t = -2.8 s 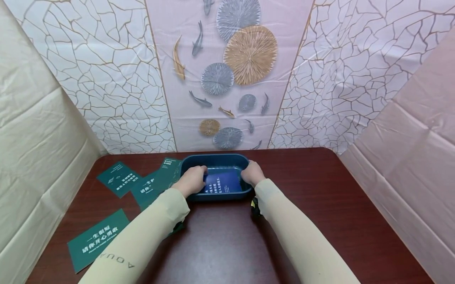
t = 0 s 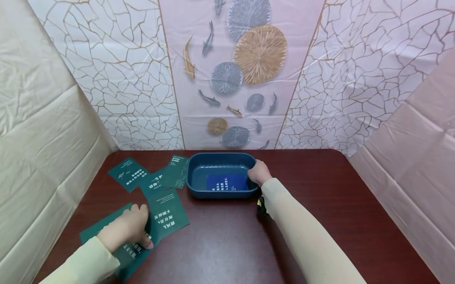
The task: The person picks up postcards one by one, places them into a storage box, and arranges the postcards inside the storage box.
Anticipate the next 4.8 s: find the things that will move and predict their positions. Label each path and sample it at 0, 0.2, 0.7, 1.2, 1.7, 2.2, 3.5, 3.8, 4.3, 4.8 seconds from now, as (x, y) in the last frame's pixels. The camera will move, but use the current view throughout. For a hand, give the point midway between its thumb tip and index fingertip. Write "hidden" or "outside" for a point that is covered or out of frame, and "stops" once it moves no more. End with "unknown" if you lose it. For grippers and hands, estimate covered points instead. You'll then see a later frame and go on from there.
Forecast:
green postcard with two lines of large white text: (107, 226) (107, 226) (107, 226) (107, 226) (107, 226) (107, 226) (116, 227) (119, 226) (118, 225) (118, 222)
teal postcard with four lines of white text: (133, 252) (133, 253) (133, 251) (142, 238) (142, 236) (147, 233) (154, 235) stops
left hand: (155, 226) (154, 227) (153, 227) (159, 215) (160, 213) (161, 214) (128, 214) (129, 211) (128, 207) (133, 199)

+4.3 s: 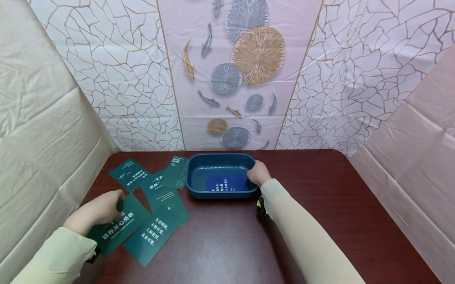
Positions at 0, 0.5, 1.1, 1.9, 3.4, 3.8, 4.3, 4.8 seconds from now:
green postcard with two lines of large white text: (118, 225) (117, 221) (154, 182) (207, 158) (218, 173) (224, 176) (227, 179) (226, 182)
left hand: (129, 207) (133, 199) (156, 170) (205, 152) (219, 166) (223, 170) (223, 175) (222, 178)

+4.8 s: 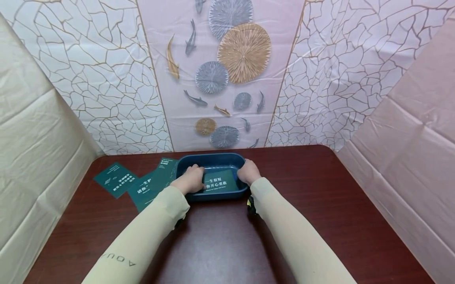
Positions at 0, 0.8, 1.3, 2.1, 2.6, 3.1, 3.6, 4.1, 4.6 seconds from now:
left hand: (212, 179) (214, 181) (214, 181) (196, 165) (166, 169) (162, 175) unknown

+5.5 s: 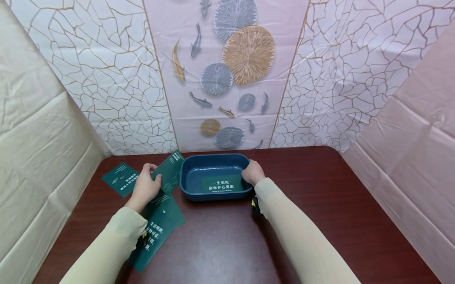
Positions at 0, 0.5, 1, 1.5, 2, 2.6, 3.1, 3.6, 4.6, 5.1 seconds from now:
dark green postcard with small corner text: (168, 171) (163, 158) (169, 149) (187, 147) (208, 163) (220, 173) (223, 179) (223, 181) stops
left hand: (164, 170) (157, 160) (162, 153) (180, 151) (202, 159) (214, 167) (214, 174) (214, 176) (216, 179) (215, 180)

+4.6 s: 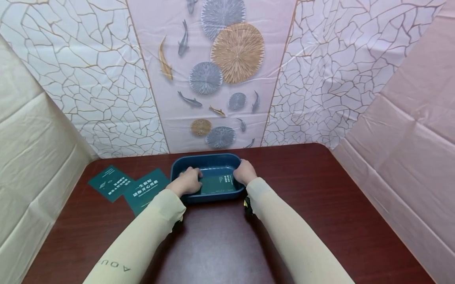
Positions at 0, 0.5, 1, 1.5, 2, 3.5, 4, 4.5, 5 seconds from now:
teal postcard with four lines of white text: (137, 254) (137, 254) (137, 254) (137, 254) (131, 247) hidden (133, 251) (130, 250) (123, 250)
left hand: (208, 180) (207, 181) (199, 174) (167, 191) (153, 222) unknown

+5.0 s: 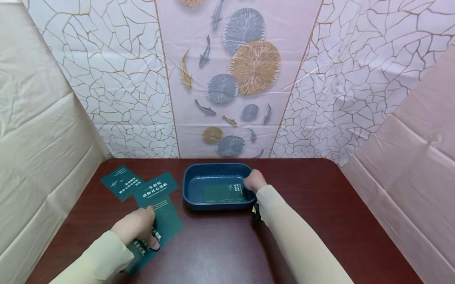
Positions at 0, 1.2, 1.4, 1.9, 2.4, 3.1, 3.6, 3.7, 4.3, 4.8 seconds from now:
teal postcard with four lines of white text: (143, 246) (150, 242) (149, 242) (151, 240) (151, 229) (180, 197) (183, 172) (184, 169) (209, 172) (213, 179)
left hand: (160, 225) (157, 227) (156, 229) (151, 227) (157, 217) (174, 189) (176, 173) (177, 171) (201, 173) (209, 177)

